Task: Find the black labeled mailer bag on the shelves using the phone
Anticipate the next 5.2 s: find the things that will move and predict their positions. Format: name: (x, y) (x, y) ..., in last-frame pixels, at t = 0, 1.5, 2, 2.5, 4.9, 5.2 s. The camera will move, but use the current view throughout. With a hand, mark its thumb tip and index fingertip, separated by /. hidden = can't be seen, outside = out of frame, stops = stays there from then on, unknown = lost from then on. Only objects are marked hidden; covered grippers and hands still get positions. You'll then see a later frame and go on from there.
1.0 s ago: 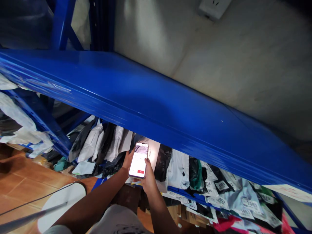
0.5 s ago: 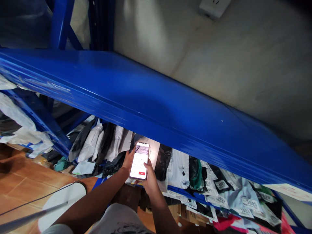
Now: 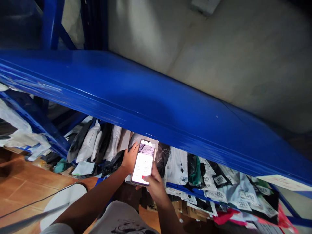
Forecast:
smartphone: (144, 162) (160, 176) (162, 172) (150, 166) (152, 184) (166, 185)
right hand: (143, 177)/(147, 156) (161, 181)/(157, 167) (166, 169)/(158, 162) (151, 158)/(144, 161) (160, 204)/(150, 172) (168, 196)/(166, 170)

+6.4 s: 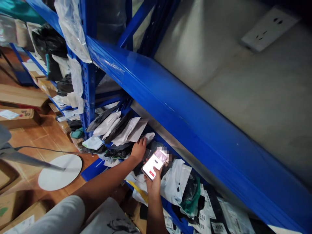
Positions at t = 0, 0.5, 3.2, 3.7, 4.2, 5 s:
smartphone: (155, 164) (155, 164) (131, 155) (130, 155) (143, 163) (152, 168)
small pinkish-white mailer bag: (147, 139) (148, 143) (147, 147) stops
left hand: (143, 147)/(146, 141) (144, 153)/(145, 146) unknown
right hand: (153, 166)/(158, 159) (153, 166)/(158, 159) (134, 154)/(138, 151) (127, 165)/(136, 150) (137, 171)/(149, 158) (150, 174)/(156, 163)

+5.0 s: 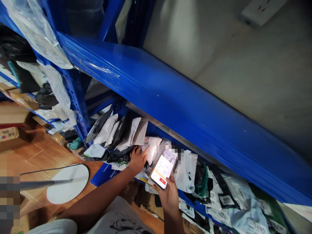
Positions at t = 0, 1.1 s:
smartphone: (164, 168) (167, 186)
left hand: (146, 155)/(147, 148) (138, 148)/(137, 148)
right hand: (164, 176)/(166, 162) (172, 194)/(168, 175)

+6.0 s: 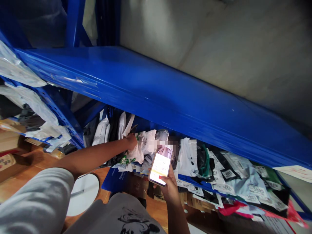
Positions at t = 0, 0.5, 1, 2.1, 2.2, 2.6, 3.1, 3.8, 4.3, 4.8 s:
smartphone: (161, 165) (159, 164) (158, 162) (135, 157) (135, 157) (136, 157) (137, 157) (155, 162) (156, 164) (157, 165)
white mailer bag with green print: (136, 151) (140, 151) (140, 150) (125, 159) stops
left hand: (140, 146)/(138, 143) (143, 149)/(141, 147) (137, 148)/(137, 148) (126, 146)/(131, 139) (126, 146)/(131, 139) (126, 146)/(130, 139) (127, 146)/(131, 140) (127, 148)/(130, 142) (128, 147)/(131, 142) (125, 151)/(129, 142)
right hand: (160, 176)/(164, 157) (156, 175)/(165, 157) (154, 168)/(161, 153) (141, 153)/(132, 155) (141, 153)/(132, 154) (141, 153)/(134, 155) (138, 165)/(139, 150) (153, 169)/(157, 154) (154, 171)/(157, 156) (158, 173)/(159, 156)

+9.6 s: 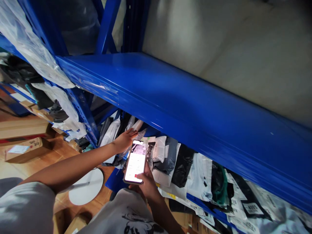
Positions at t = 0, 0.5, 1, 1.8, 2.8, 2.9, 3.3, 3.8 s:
smartphone: (136, 162) (158, 163) (160, 164) (160, 166) hidden hidden (152, 169) (138, 167)
left hand: (131, 142)/(133, 141) (131, 145)/(133, 142) (131, 145)/(133, 143) (132, 144)/(133, 143) (136, 136)/(137, 137) (137, 138)/(137, 138) (137, 148)/(135, 145) (137, 150)/(135, 145)
right hand: (136, 175)/(139, 156) (156, 174)/(161, 156) stops

